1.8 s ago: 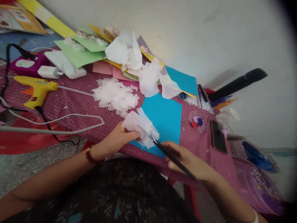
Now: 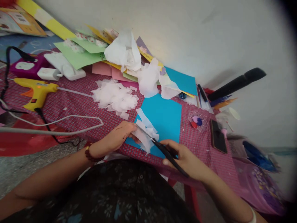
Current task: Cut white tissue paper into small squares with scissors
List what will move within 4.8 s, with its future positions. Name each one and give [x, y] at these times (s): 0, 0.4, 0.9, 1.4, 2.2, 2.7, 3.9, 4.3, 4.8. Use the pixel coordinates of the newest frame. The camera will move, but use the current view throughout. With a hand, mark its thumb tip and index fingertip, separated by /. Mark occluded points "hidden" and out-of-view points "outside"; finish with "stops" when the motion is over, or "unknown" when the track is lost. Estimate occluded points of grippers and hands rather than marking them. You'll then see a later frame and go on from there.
black-handled scissors: [160, 147] [165, 140] [180, 139] [167, 135] [151, 109] [155, 106] [152, 104] [149, 103] [149, 100]
white tissue paper piece: [142, 138] [144, 135] [133, 98] [132, 107] [133, 88] [123, 89] [123, 85] [124, 87] [123, 85]
left hand: [136, 127]/[137, 137] [142, 131]/[141, 134] [132, 94]/[128, 91] [135, 103]/[129, 101] [134, 91]/[132, 96] [123, 89]/[120, 96] [122, 84]/[120, 93] [128, 89]/[126, 96] [124, 84]/[122, 93]
right hand: [160, 162]/[158, 150] [162, 150]/[161, 141] [188, 152]/[176, 149] [164, 148]/[160, 131] [152, 118]/[148, 110] [154, 114]/[148, 104] [152, 111]/[147, 104] [149, 110]/[145, 106] [150, 106]/[144, 104]

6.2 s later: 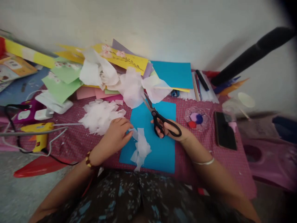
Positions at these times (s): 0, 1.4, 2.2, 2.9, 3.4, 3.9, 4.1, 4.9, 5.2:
black-handled scissors: [158, 118] [119, 128] [120, 128] [116, 126] [117, 125] [119, 123] [117, 123] [120, 127] [120, 127]
white tissue paper strip: [141, 142] [86, 122] [68, 120] [80, 120] [79, 118] [76, 116] [81, 120] [88, 121] [89, 120]
left hand: [134, 131]/[134, 131] [92, 125]/[94, 119] [77, 120]/[79, 123] [90, 120]/[90, 123] [89, 118]/[88, 124] [84, 115]/[86, 119] [89, 122]/[89, 124] [94, 124]/[93, 124] [95, 122]/[94, 122]
right hand: [164, 123]/[152, 123] [121, 137]/[119, 128] [119, 139]/[120, 130] [116, 136]/[117, 129] [116, 134]/[119, 129] [116, 130]/[122, 127] [115, 132]/[120, 126] [117, 136]/[120, 129] [116, 138]/[119, 128]

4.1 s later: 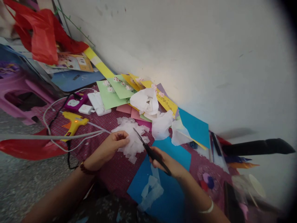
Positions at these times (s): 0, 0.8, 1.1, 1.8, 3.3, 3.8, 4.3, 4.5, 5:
black-handled scissors: [150, 152] [149, 156] [149, 156] [149, 157] [153, 157] [177, 166] [181, 170] [178, 174] [159, 181]
white tissue paper strip: [130, 137] [130, 138] [131, 138] [124, 134] hidden hidden hidden hidden hidden
long white tissue paper strip: [152, 193] [152, 193] [152, 193] [152, 193] [152, 193] [152, 193] [152, 193] [148, 171] [134, 152]
left hand: [132, 141]/[128, 141] [131, 142]/[128, 141] [132, 141]/[129, 140] [126, 137]/[122, 138] [140, 139]/[141, 134] [132, 142]/[134, 132] [151, 183]/[149, 177] [147, 163]/[143, 168] [127, 150]/[127, 155]
right hand: [152, 162]/[147, 154] [150, 167]/[145, 156] [147, 167]/[144, 155] [151, 171]/[144, 155] [165, 169]/[147, 164] [190, 183]/[169, 173] [190, 180]/[173, 173] [187, 190]/[171, 175] [163, 202]/[152, 176]

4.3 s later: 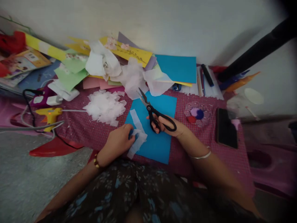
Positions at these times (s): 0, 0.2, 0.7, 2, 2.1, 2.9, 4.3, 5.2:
black-handled scissors: [153, 113] [150, 117] [131, 130] [110, 121] [112, 121] [113, 121] [115, 119] [117, 116]
long white tissue paper strip: [138, 141] [123, 126] [92, 115] [87, 112] [87, 112] [88, 108] [97, 110] [91, 110]
left hand: [133, 135]/[133, 132] [119, 121]/[119, 126] [84, 115]/[87, 119] [79, 111]/[84, 114] [80, 111]/[83, 117] [85, 108]/[88, 112] [95, 110]/[99, 115] [90, 105]/[91, 112]
right hand: [159, 117]/[149, 120] [155, 125]/[147, 121] [131, 141]/[129, 129] [108, 126]/[113, 128] [110, 125]/[114, 128] [115, 126]/[116, 129] [113, 124]/[117, 125] [114, 125]/[118, 119]

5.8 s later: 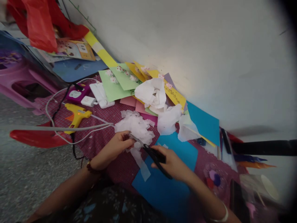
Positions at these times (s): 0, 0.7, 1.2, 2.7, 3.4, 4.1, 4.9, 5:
black-handled scissors: [152, 154] [156, 151] [158, 156] [151, 157] [157, 158] [154, 157] [176, 170] [183, 171]
long white tissue paper strip: [135, 142] [132, 141] [132, 138] [124, 135] [132, 132] [133, 136] hidden hidden
left hand: [135, 142]/[134, 143] [131, 136]/[131, 143] [132, 139]/[132, 136] [121, 137]/[117, 141] [132, 131]/[130, 133] [135, 135]/[134, 141] [149, 135]/[153, 127] [143, 133]/[147, 125]
right hand: [149, 166]/[147, 151] [156, 164]/[151, 150] [158, 170]/[152, 156] [154, 173]/[152, 150] [158, 172]/[156, 151] [155, 176]/[151, 152] [194, 189]/[167, 172] [201, 188]/[172, 172]

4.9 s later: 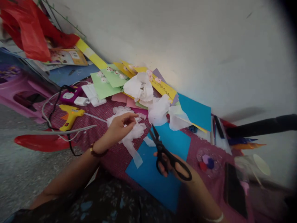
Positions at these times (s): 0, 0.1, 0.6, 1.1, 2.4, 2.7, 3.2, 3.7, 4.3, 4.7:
black-handled scissors: [162, 152] [170, 153] [173, 154] [166, 159] [140, 151] [139, 152] [139, 150] [139, 145] stops
short white tissue paper strip: [134, 154] [134, 154] [136, 156] [130, 141] [119, 129] [120, 132] [121, 131] [116, 131] [120, 131] [121, 130]
left hand: [136, 124]/[140, 116] [131, 123]/[135, 116] [129, 155]/[140, 154] [137, 137]/[136, 135] [117, 128]/[115, 135] [119, 131]/[116, 139] [120, 130]/[116, 138] [117, 130]/[115, 134] [121, 130]/[118, 134] [123, 130]/[119, 134]
right hand: [176, 164]/[155, 156] [184, 164]/[161, 156] [182, 163]/[163, 157] [172, 176]/[159, 155] [143, 166]/[138, 151] [137, 164]/[135, 149] [136, 162]/[134, 149] [137, 156]/[136, 144] [136, 160]/[134, 147] [137, 156]/[136, 147]

